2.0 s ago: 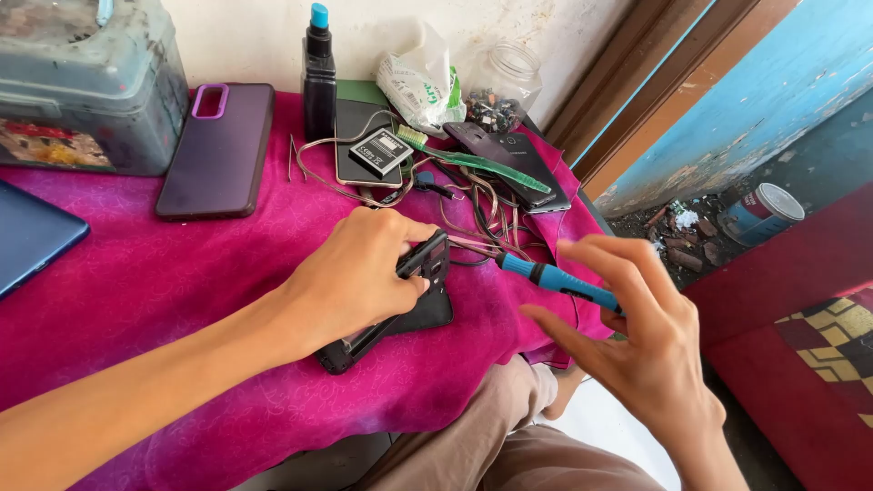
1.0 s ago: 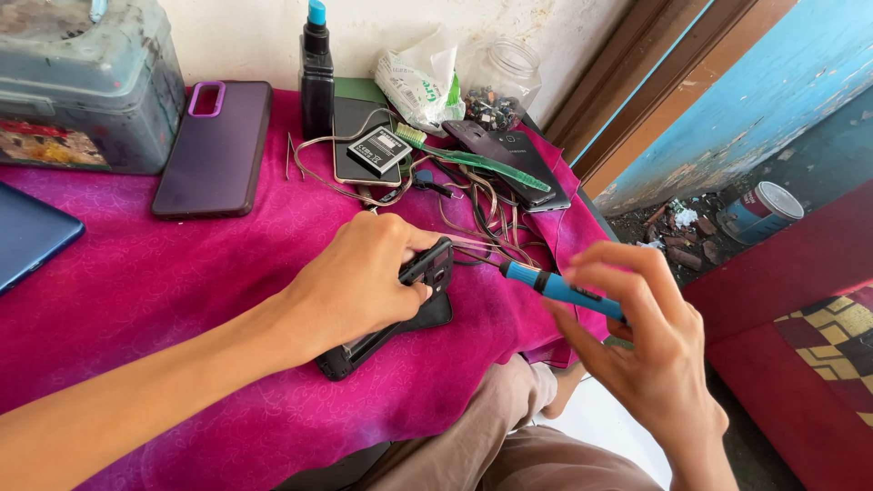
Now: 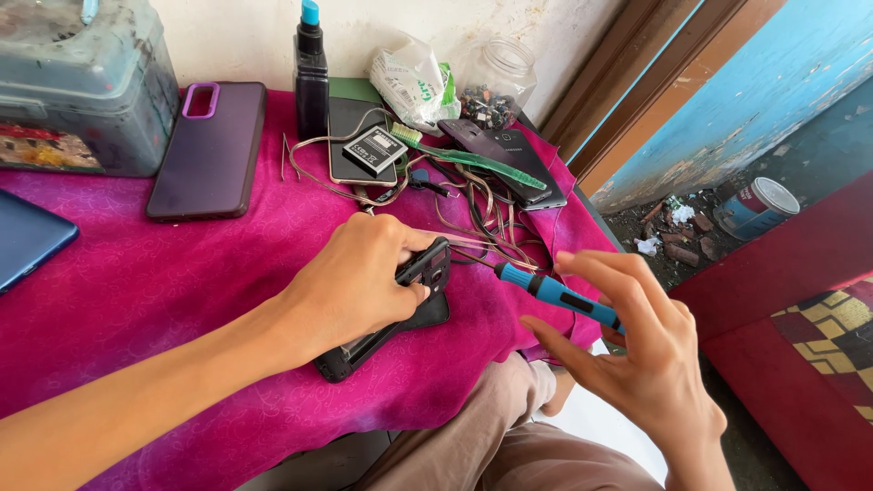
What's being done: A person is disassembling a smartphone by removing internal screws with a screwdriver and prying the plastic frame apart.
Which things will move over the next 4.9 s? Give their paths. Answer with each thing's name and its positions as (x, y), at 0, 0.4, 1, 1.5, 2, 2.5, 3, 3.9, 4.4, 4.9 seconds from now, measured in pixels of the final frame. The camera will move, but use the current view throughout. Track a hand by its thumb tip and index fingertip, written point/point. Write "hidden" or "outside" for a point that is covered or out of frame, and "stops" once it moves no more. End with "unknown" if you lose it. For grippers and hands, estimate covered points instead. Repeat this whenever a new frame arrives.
black smartphone without back cover: (386, 308) (387, 310) (389, 310) (394, 312) (385, 295) (400, 287) (409, 250) (427, 225) (434, 230) (428, 241)
blue and black screwdriver: (536, 284) (538, 290) (535, 299) (541, 302) (537, 288) (549, 290) (547, 276) (564, 266) (548, 263) (546, 280)
left hand: (416, 288)/(432, 281) (420, 289)/(439, 282) (421, 292)/(454, 265) (430, 296)/(420, 296) (417, 277)/(434, 272) (431, 272)/(462, 226) (447, 241)/(469, 193) (464, 218)/(500, 183) (471, 227)/(500, 204) (461, 240)/(505, 200)
right hand: (528, 322)/(565, 259) (522, 332)/(560, 274) (521, 328)/(544, 267) (531, 321)/(559, 302) (535, 303)/(534, 288) (535, 305)/(557, 285) (555, 286)/(555, 260) (547, 274)/(566, 258) (540, 266)/(549, 252) (537, 280)/(549, 265)

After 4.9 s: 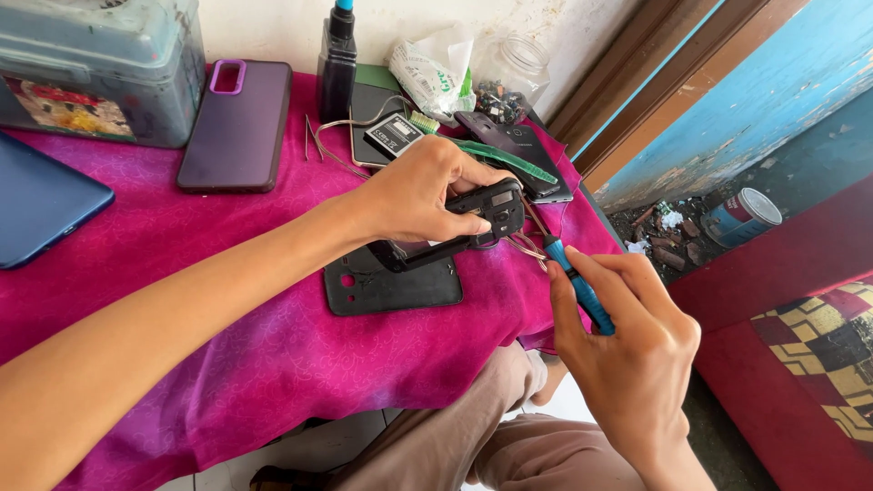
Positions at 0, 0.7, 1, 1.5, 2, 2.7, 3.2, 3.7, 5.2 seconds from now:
black smartphone without back cover: (449, 226) (456, 236) (456, 234) (456, 233) (479, 207) (517, 215) (494, 229) (487, 230) (412, 207)
blue and black screwdriver: (565, 266) (578, 277) (579, 278) (583, 279) (640, 211) (628, 209) (612, 208) (592, 212) (553, 220)
left hand: (481, 226)/(524, 191) (487, 232)/(528, 201) (488, 231)/(527, 198) (487, 231)/(528, 196) (504, 189)/(511, 146) (534, 129)/(524, 130) unknown
right hand: (556, 266)/(569, 252) (569, 276)/(579, 279) (572, 274)/(582, 277) (574, 270)/(591, 277) (616, 189)/(593, 243) (541, 249)/(594, 256) (534, 249)/(584, 255) (523, 245)/(568, 251) (602, 213)/(538, 179)

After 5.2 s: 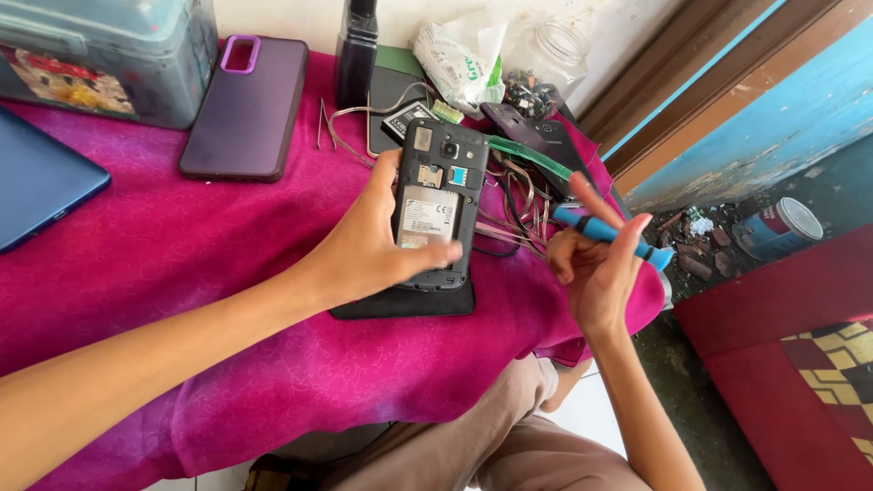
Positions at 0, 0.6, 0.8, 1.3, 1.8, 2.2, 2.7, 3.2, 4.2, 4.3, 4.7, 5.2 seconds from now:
black smartphone without back cover: (438, 205) (440, 207) (442, 209) (444, 216) (444, 225) (441, 226) (442, 225) (444, 231) (444, 231) (444, 228) stops
blue and black screwdriver: (589, 226) (570, 265) (562, 269) (568, 266) (580, 262) (563, 265) (566, 267) (564, 268) (567, 268) (571, 267) (555, 268) (552, 268)
left hand: (455, 250)/(439, 163) (458, 278)/(435, 162) (459, 277)/(435, 161) (458, 283)/(420, 130) (474, 280)/(477, 239) (469, 268)/(470, 246) (465, 265)/(469, 252) (464, 262)/(473, 251) (465, 255)/(473, 246) (466, 241)/(475, 236) (460, 218)/(472, 224) (459, 215)/(469, 224)
right hand: (646, 223)/(576, 180) (572, 232)/(539, 256) (560, 236)/(531, 261) (569, 233)/(540, 259) (599, 232)/(557, 247) (579, 235)/(535, 246) (583, 238)/(537, 249) (579, 238)/(535, 250) (583, 239)/(534, 248) (591, 240)/(541, 245) (566, 252)/(531, 242) (562, 255)/(528, 245)

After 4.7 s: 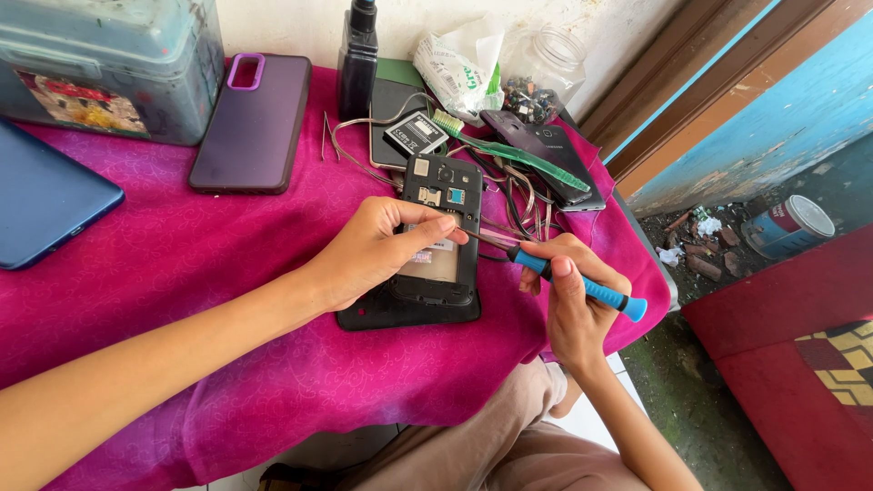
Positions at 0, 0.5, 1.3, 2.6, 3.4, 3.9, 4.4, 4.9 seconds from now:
blue and black screwdriver: (551, 270) (548, 270) (542, 284) (581, 330) (552, 335) (545, 336) (555, 329) (541, 337)
left hand: (455, 223)/(468, 229) (454, 220)/(465, 229) (456, 221)/(469, 231) (452, 304)/(471, 220) (450, 302)/(470, 224) stops
right hand: (560, 254)/(526, 245) (557, 257)/(524, 248) (534, 271)/(514, 257) (576, 316)/(538, 318) (539, 325)/(516, 324) (522, 332)/(508, 325) (543, 317)/(529, 322) (520, 318)/(514, 334)

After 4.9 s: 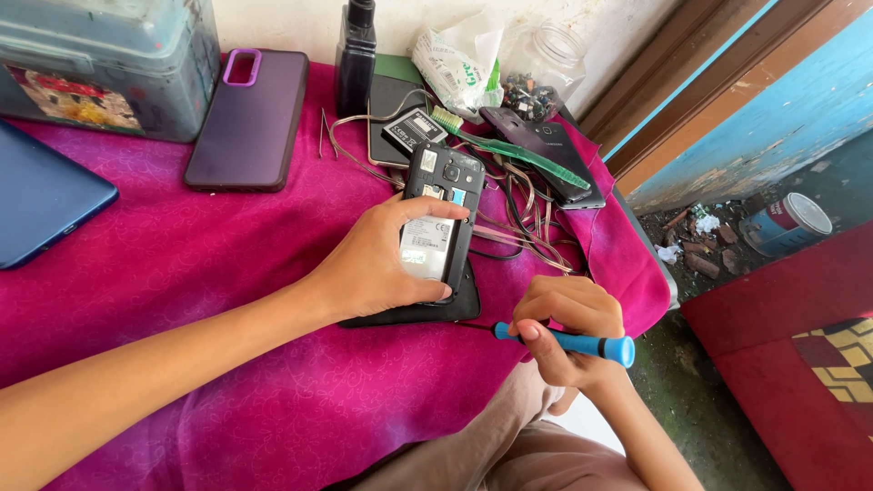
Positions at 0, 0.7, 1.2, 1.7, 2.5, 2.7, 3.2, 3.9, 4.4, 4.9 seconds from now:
blue and black screwdriver: (540, 337) (573, 314) (572, 313) (571, 320) (561, 321) (557, 320) (551, 321) (569, 329) (554, 336) (549, 337)
left hand: (447, 295)/(466, 217) (460, 302)/(465, 262) (467, 295)/(465, 270) (464, 295)/(460, 275) (461, 290)/(458, 270) (460, 288)/(458, 271) (461, 290)/(457, 273) (458, 290)/(466, 254) stops
right hand: (520, 318)/(514, 334) (579, 291)/(547, 306) (581, 291)/(547, 303) (576, 301)/(546, 310) (554, 307)/(535, 313) (551, 306)/(532, 312) (543, 308)/(527, 314) (565, 309)/(544, 321) (543, 315)/(530, 330) (532, 315)/(523, 332)

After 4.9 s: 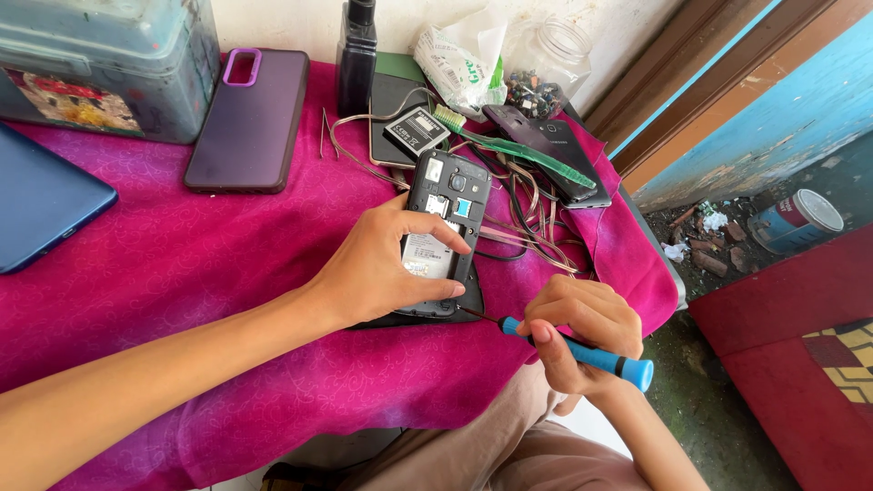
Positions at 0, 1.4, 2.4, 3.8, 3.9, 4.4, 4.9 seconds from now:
black smartphone without back cover: (441, 232) (428, 217) (425, 199) stops
blue and black screwdriver: (551, 341) (543, 305) (528, 311) (529, 323) (530, 315) (528, 315) (522, 323)
left hand: (456, 291)/(467, 250) (457, 260)/(390, 121) (453, 234)/(421, 166) (459, 240)/(429, 169) stops
right hand: (534, 319)/(524, 335) (527, 319)/(523, 280) (518, 345)/(555, 302) (522, 342)/(550, 322) (526, 334)/(562, 325) (516, 351)/(547, 310) (527, 353)/(534, 317)

